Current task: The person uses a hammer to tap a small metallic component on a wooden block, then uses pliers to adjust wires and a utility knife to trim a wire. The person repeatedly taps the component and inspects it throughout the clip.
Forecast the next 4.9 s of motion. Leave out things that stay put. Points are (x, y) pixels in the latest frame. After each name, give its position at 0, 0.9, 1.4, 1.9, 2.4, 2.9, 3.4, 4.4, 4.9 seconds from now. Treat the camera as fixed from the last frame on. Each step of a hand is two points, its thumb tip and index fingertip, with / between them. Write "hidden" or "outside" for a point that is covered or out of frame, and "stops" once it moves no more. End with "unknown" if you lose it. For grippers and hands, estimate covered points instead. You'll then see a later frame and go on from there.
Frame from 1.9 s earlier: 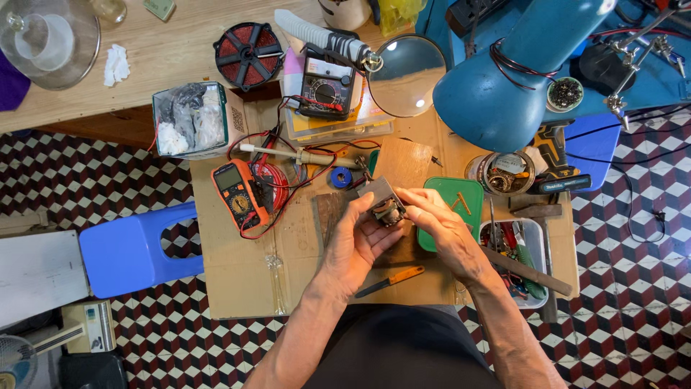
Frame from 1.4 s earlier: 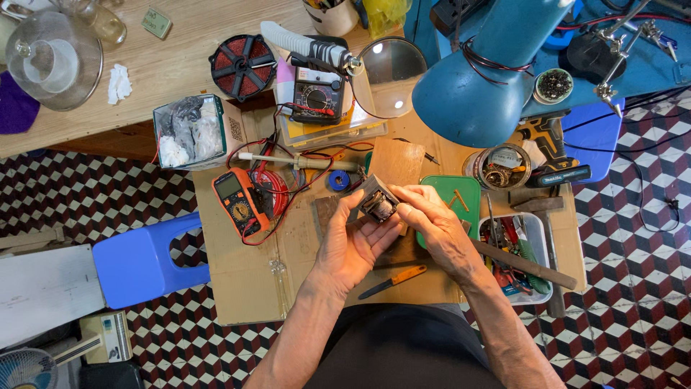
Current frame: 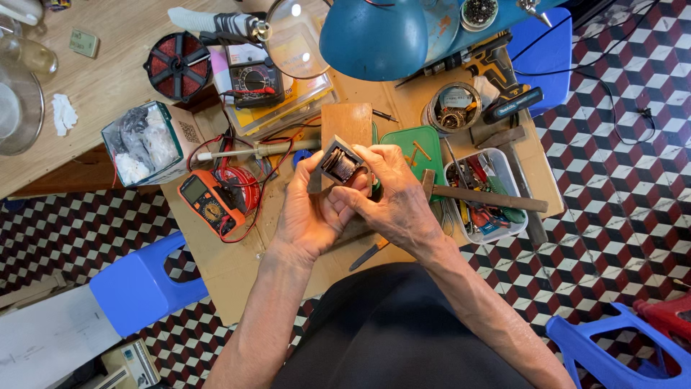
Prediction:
small metal transformer with wires: (341, 163) (338, 168) (341, 164) (340, 167) (342, 169) (349, 167) (349, 161) (355, 167) (355, 167)
thin wooden stick: hidden hidden hidden hidden hidden hidden hidden (422, 145) (409, 181)
left hand: (316, 153)/(351, 163) (313, 156)/(352, 169) (339, 172)/(343, 161) (353, 173)/(358, 169) (321, 182)/(325, 178) (336, 172)/(335, 168) (337, 168)/(333, 163) (334, 233)/(332, 223) (404, 189)/(411, 176)
right hand: (341, 196)/(357, 146) (339, 201)/(353, 149) (369, 163)/(359, 157) (356, 180)/(349, 147) (383, 166)/(384, 158) (377, 166)/(378, 164) (375, 165)/(377, 161) (426, 148)/(433, 147) (421, 191)/(407, 194)

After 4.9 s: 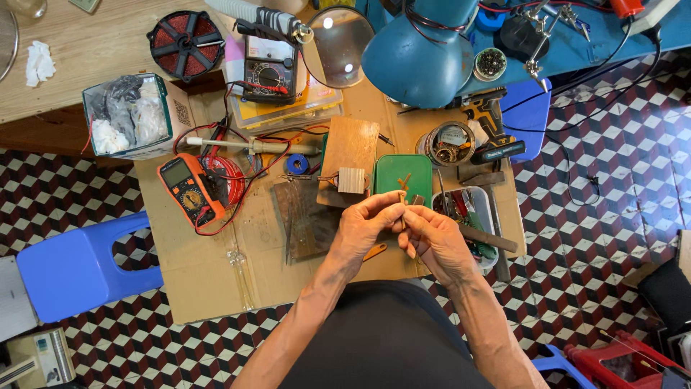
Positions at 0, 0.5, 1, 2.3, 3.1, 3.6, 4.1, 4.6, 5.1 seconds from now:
thin wooden stick: (402, 201) (370, 243) hidden (413, 202) (413, 203) (417, 209) (411, 211) (345, 251) (330, 253)
wooden-handled hammer: (473, 233) (473, 233) (473, 233) (473, 233) (473, 233) (473, 233) (473, 233) (473, 233) (454, 232)
left hand: (397, 208)/(403, 197) (361, 230)/(363, 229) (392, 219)/(385, 209) (396, 195)/(406, 190) (397, 203)/(406, 191) (405, 208)/(405, 191) (396, 203)/(406, 199) (332, 252)/(338, 243) (325, 249)/(327, 236)
right hand: (411, 212)/(397, 213) (411, 182)/(421, 185) (414, 179)/(416, 182) (431, 216)/(422, 205) (431, 218)/(426, 206) (434, 215)/(426, 211) (434, 218)/(422, 219) (356, 254)/(346, 260) (471, 229)/(474, 231)

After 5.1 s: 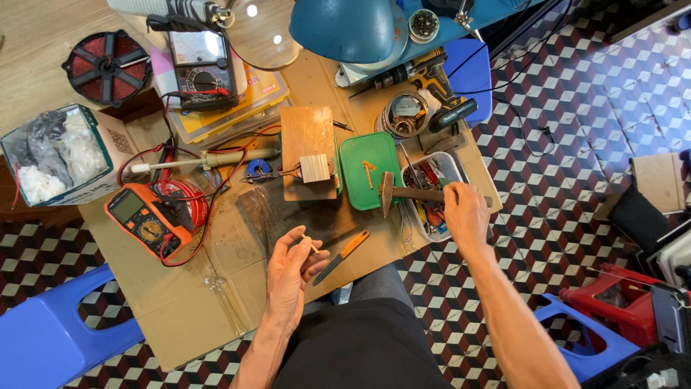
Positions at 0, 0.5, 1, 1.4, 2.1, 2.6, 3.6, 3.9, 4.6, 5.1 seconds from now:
small metal transformer with wires: (314, 169) (314, 169) (314, 169) (314, 169) (317, 192) (312, 215) hidden hidden hidden (283, 216)
light brown wooden block: (309, 149) (309, 149) (309, 149) (309, 149) (311, 166) (316, 192) (316, 184) stops
green-lidded plastic box: (282, 147) (282, 147) (282, 147) (282, 147) (286, 168) (294, 177) (299, 169) stops
green utility knife: hidden hidden (410, 153) (351, 106) (346, 141) (360, 175) (370, 207) (377, 210) (371, 223) (377, 218)
thin wooden stick: (311, 245) (304, 222) (253, 210) (255, 223) (279, 216) (268, 218) (313, 172) (320, 176) (338, 177) (340, 191)
wooden-handled hammer: (430, 196) (436, 193) (442, 201) stops
left hand: (304, 242)/(305, 229) (293, 220)/(295, 206) (254, 214)/(247, 200) (263, 233)/(267, 228) (285, 215)/(291, 209) (273, 218)/(279, 219) (318, 177)/(323, 170) (322, 184)/(330, 176) (337, 184)/(334, 172) (342, 202)/(331, 184)
right hand: (445, 189)/(448, 191) (455, 185)/(460, 178) (406, 170)/(403, 157) (339, 104)/(337, 104) (317, 111)/(326, 134) (342, 148)/(343, 167) (363, 175)/(349, 156) (369, 174)/(349, 159) (357, 186)/(335, 171) (353, 192)/(344, 189)

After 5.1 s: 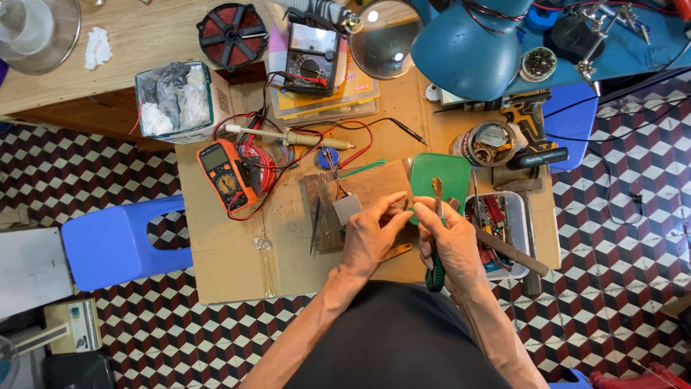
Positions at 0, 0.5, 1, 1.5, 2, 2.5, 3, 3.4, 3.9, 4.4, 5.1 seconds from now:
small metal transformer with wires: (348, 209) (350, 211) (363, 206) (426, 135) (412, 120) (402, 116) (428, 132) (446, 134) (445, 139) (445, 137) (425, 136)
green utility knife: (436, 240) (425, 237) (451, 254) (484, 221) (486, 193) (479, 187) (479, 188) (486, 190) (485, 193) (483, 192) (467, 196)
thin wooden stick: (408, 203) (399, 218) (441, 217) (464, 189) (465, 165) (458, 160) (458, 159) (468, 162) (467, 165) (464, 163) (449, 168)
left hand: (406, 214)/(400, 194) (333, 224)/(355, 193) (352, 215)/(372, 193) (439, 157)/(423, 117) (424, 139)/(412, 112) (420, 126)/(410, 102) (437, 142)/(436, 128) (448, 155)/(444, 125) (447, 159)/(445, 126) (450, 156)/(448, 128) (434, 151)/(428, 121)
right hand: (422, 208)/(413, 202) (406, 211)/(402, 216) (436, 225)/(433, 226) (476, 194)/(469, 191) (474, 169)/(465, 164) (464, 165)/(456, 162) (465, 165)/(456, 163) (474, 167)/(464, 166) (473, 170)/(463, 170) (470, 169)/(459, 170) (454, 175)/(447, 177)

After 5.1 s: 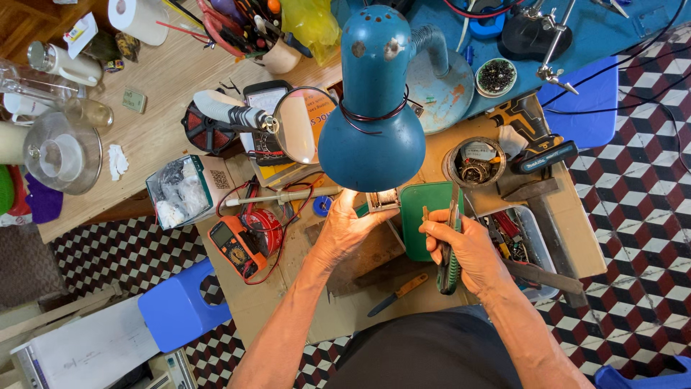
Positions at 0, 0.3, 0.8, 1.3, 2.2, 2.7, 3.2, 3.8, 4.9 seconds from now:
small metal transformer with wires: (382, 199) (376, 198) (375, 198) (378, 197) (355, 248) (352, 253) stops
green utility knife: (450, 244) (448, 244) (445, 244) (447, 245) (442, 245) (418, 250) (449, 273) stops
thin wooden stick: (425, 216) (424, 218) (421, 218) (422, 219) (415, 219) (394, 238) (403, 237) (409, 232) (412, 230)
left hand: (395, 213)/(384, 179) (388, 211)/(373, 175) (389, 211)/(363, 161) (392, 213)/(371, 165) (348, 262)/(349, 240) (395, 255)/(383, 233) (406, 246)/(401, 238) (411, 239)/(405, 231) (413, 237)/(406, 229)
right hand: (429, 225)/(426, 224) (424, 225)/(424, 227) (421, 227)/(421, 228) (423, 228)/(423, 230) (417, 230)/(418, 226) (399, 249)/(401, 241) (427, 244)/(419, 223) (424, 245)/(412, 227) (424, 246)/(414, 227)

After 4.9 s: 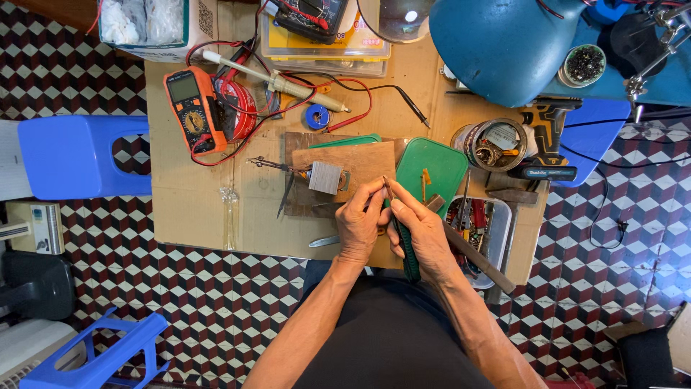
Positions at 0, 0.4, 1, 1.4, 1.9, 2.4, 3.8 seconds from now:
green utility knife: (404, 236) (400, 234) (416, 254) stops
thin wooden stick: (385, 184) (384, 185) (404, 211) (397, 223) (394, 223) (394, 218) (391, 215)
left hand: (384, 191)/(381, 180) (382, 192)/(380, 182) (373, 201)/(404, 200) (383, 201)/(407, 202) (380, 200)/(405, 198) (375, 197)/(398, 195) (378, 198)/(393, 198)
right hand: (398, 204)/(389, 181) (394, 205)/(387, 185) (413, 256)/(407, 225) (413, 261)/(416, 222) (414, 263)/(417, 223) (419, 256)/(414, 226) (414, 250)/(406, 219)

